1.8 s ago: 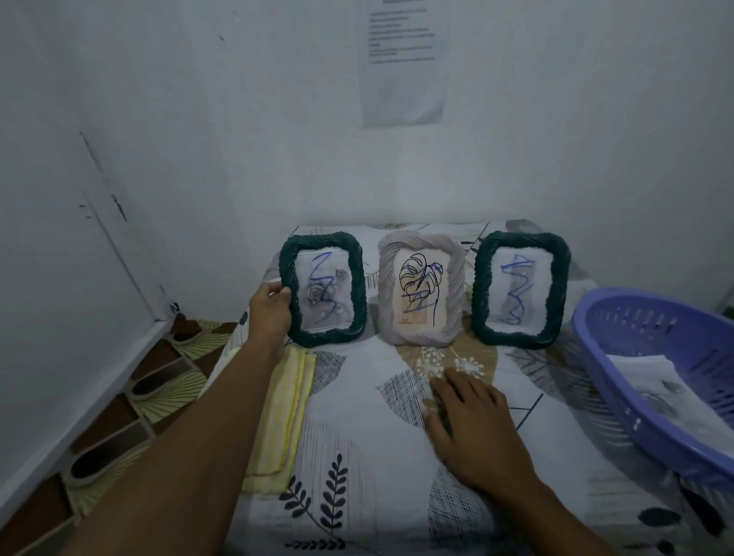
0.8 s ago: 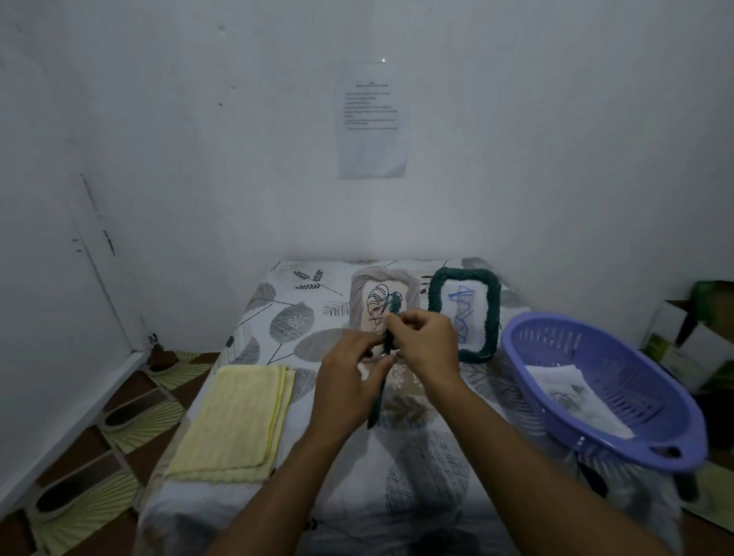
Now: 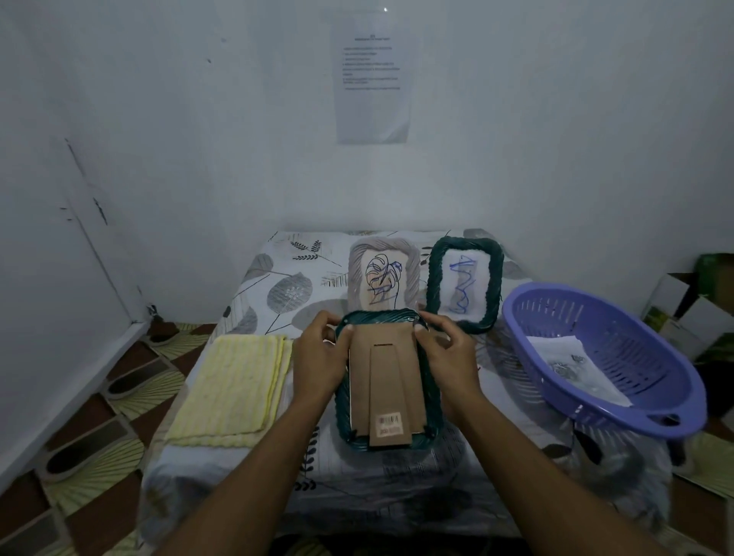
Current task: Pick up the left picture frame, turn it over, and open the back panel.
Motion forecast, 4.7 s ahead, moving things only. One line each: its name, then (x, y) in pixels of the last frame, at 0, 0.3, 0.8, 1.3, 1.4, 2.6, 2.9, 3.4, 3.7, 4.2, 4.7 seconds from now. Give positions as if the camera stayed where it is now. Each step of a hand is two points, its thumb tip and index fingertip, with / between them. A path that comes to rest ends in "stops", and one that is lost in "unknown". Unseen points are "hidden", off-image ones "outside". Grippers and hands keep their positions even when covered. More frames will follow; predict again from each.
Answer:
dark green woven picture frame: (388, 379) (393, 386) (404, 379) (406, 378) (401, 374) (389, 352) (399, 363) (440, 388) stops
brown cardboard back panel: (387, 382) (392, 387) (403, 379) (405, 378) (402, 375) (389, 351) (399, 363) (440, 387) (440, 387) (446, 380) (447, 379)
left hand: (348, 324)/(344, 328) (347, 330)/(354, 334) (354, 361)/(359, 344) (356, 362)/(359, 340) (352, 361)/(356, 344) (358, 382)/(344, 329) (352, 365)/(359, 336) (393, 384)/(400, 379) (415, 382)/(415, 370) (433, 368)/(434, 362) (427, 370)/(434, 359)
right hand: (416, 324)/(415, 311) (423, 329)/(423, 323) (441, 327)/(437, 315) (441, 323)/(438, 314) (437, 322)/(439, 312) (430, 383)/(432, 352) (448, 379)/(443, 362) (488, 396)/(483, 389) (488, 388)/(479, 380) (490, 386)/(474, 375) (481, 385)/(467, 374)

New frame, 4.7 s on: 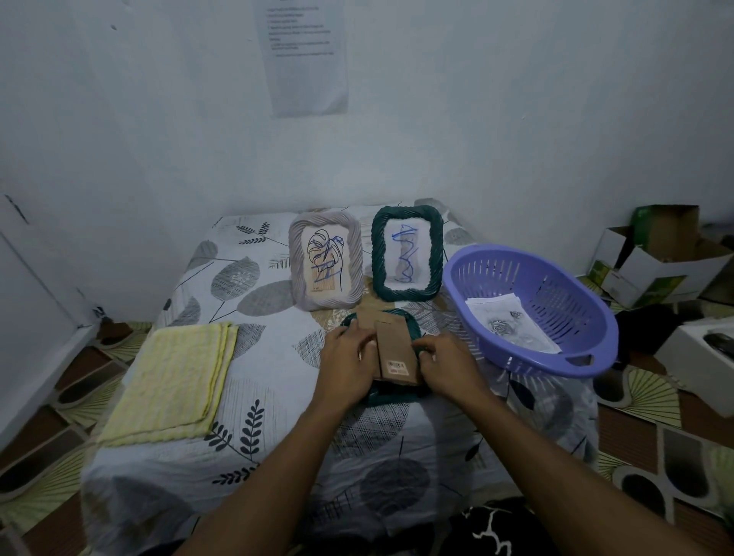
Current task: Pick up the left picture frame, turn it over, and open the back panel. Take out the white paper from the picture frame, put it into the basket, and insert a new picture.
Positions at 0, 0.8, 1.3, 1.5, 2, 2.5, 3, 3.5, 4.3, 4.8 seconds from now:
dark green woven picture frame: (387, 357) (384, 357) (385, 355) (386, 355) (388, 353) (388, 354) (365, 359) stops
brown cardboard back panel: (389, 347) (382, 350) (383, 348) (384, 349) (387, 339) (370, 332) (290, 360) (286, 363) (269, 367) (269, 367)
left hand: (369, 341)/(376, 330) (359, 340)/(356, 326) (349, 337)/(362, 330) (348, 337)/(362, 328) (360, 337)/(362, 333) (336, 337)/(344, 333) (256, 360)/(262, 357) (305, 351)/(299, 338) (348, 352)/(334, 337) (331, 343)/(332, 337)
right hand: (424, 349)/(412, 341) (417, 344)/(406, 334) (376, 353)/(395, 338) (371, 356)/(396, 325) (376, 351)/(403, 331) (411, 331)/(403, 330) (390, 352)/(389, 341) (389, 342)/(390, 332) (399, 342)/(393, 335) (398, 341)/(394, 329)

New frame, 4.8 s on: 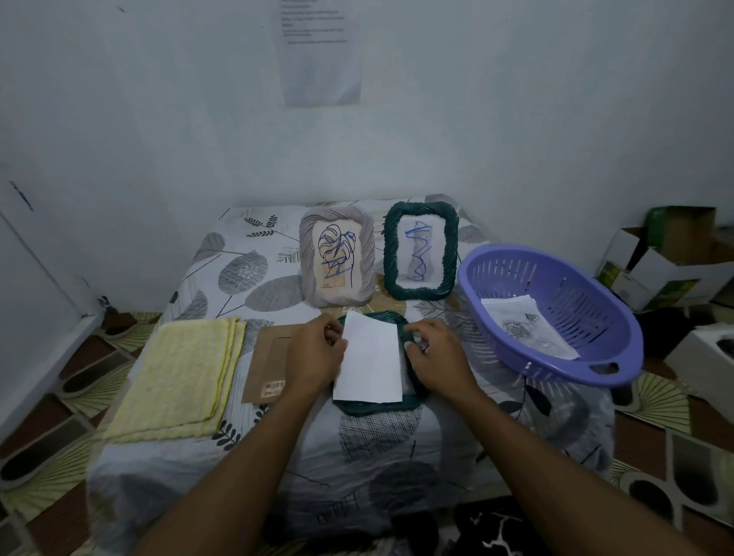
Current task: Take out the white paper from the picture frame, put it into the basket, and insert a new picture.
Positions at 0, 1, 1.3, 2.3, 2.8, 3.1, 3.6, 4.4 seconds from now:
white paper with grey print: (370, 358) (469, 349) (489, 351) (480, 356) stops
white paper with grey leaf picture: (525, 327) hidden hidden (532, 328) (522, 320) (530, 327) (458, 274) (364, 359)
left hand: (342, 342)/(343, 336) (436, 328)/(431, 318) (453, 329)/(443, 323) (470, 302)/(466, 284) (472, 302)/(463, 282) (471, 302)/(462, 282) (407, 275)/(411, 276) (347, 354)/(341, 333)
right hand: (411, 341)/(406, 329) (477, 310)/(481, 307) (474, 311)/(478, 307) (504, 314)/(509, 309) (488, 321)/(508, 316) (509, 309)/(522, 315) (452, 261)/(457, 250) (387, 351)/(392, 339)

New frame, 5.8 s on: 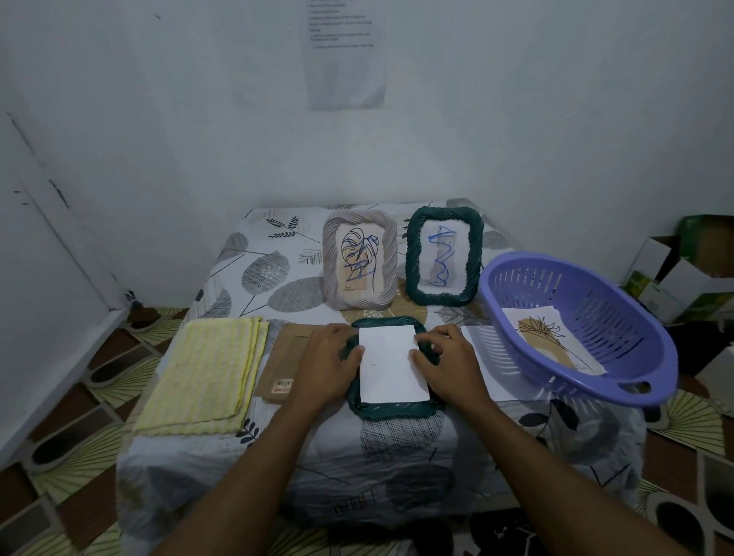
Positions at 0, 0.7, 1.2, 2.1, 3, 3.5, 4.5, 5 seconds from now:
brown cardboard back panel: (290, 361) (308, 344) (395, 342) (394, 361) stops
white paper with grey leaf picture: (391, 363) (397, 385) (397, 385) hidden hidden hidden hidden hidden
left hand: (359, 344)/(356, 331) (317, 331)/(294, 326) (375, 331)/(370, 320) (370, 358)/(363, 332) (372, 359)/(367, 343) (369, 355)/(363, 342) (371, 352)/(358, 324) (371, 352)/(357, 325)
right hand: (413, 348)/(416, 337) (417, 343)/(418, 335) (420, 335)/(422, 310) (412, 353)/(414, 324) (411, 356)/(410, 340) (411, 353)/(411, 340) (416, 344)/(421, 321) (415, 343)/(414, 322)

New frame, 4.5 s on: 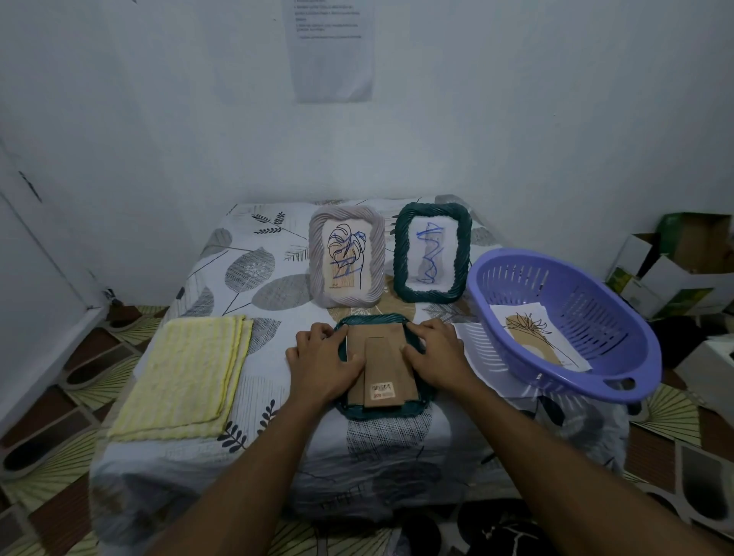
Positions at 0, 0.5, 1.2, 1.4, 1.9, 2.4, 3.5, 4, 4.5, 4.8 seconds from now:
dark green woven picture frame: (382, 366) (380, 366) (373, 355) (374, 358) (375, 359) (372, 360) (373, 359) (371, 344) (353, 333) (351, 348)
brown cardboard back panel: (381, 365) (380, 364) (373, 351) (374, 355) (374, 354) (372, 353) (373, 353) (375, 331) hidden hidden
white paper with grey leaf picture: hidden hidden hidden hidden hidden hidden hidden hidden (356, 342) (348, 354)
left hand: (358, 351)/(344, 322) (358, 351)/(344, 323) (348, 370)/(350, 347) (356, 387)/(354, 357) (365, 407)/(356, 358) (346, 402)/(332, 377) (343, 378)/(339, 357) (413, 332)/(370, 316) (340, 323)/(358, 318) (318, 343)/(336, 337)
right hand: (403, 342)/(409, 319) (403, 341)/(402, 320) (415, 373)/(414, 365) (404, 393)/(413, 375) (404, 393)/(406, 376) (397, 386)/(402, 356) (416, 369)/(405, 350) (439, 331)/(423, 315) (404, 318)/(397, 309) (397, 326)/(385, 314)

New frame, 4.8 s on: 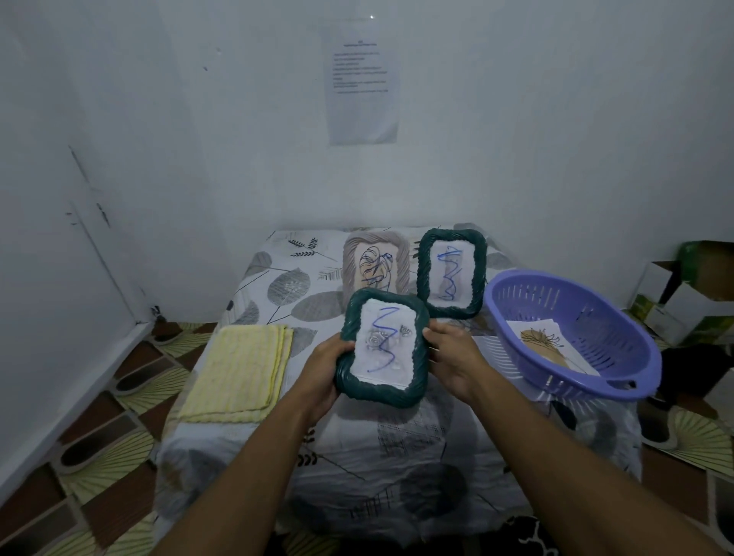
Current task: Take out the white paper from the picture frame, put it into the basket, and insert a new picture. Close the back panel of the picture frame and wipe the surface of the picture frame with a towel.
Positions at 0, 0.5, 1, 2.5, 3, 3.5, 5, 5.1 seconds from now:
dark green woven picture frame: (383, 347) (376, 361) (370, 364) (422, 354) (421, 356) (436, 356) (413, 349) (415, 342)
white paper with grey leaf picture: (384, 344) (376, 359) (369, 361) (419, 352) (419, 353) (433, 353) (424, 352) (420, 335)
folded yellow towel: (239, 373) (238, 373) (266, 367) (302, 378) (301, 372) (308, 377) (358, 362) (360, 372)
left hand: (354, 343)/(369, 339) (279, 346)/(259, 330) (281, 322)/(286, 309) (348, 352)/(336, 332) (330, 328)/(331, 321) (363, 361)/(358, 340) (412, 344)/(413, 305) (418, 362)/(422, 323)
right hand: (421, 333)/(411, 323) (407, 335)/(398, 331) (397, 333)/(389, 331) (448, 321)/(444, 318) (449, 325)/(443, 324) (465, 322)/(460, 320) (440, 320)/(432, 315) (447, 316)/(439, 310)

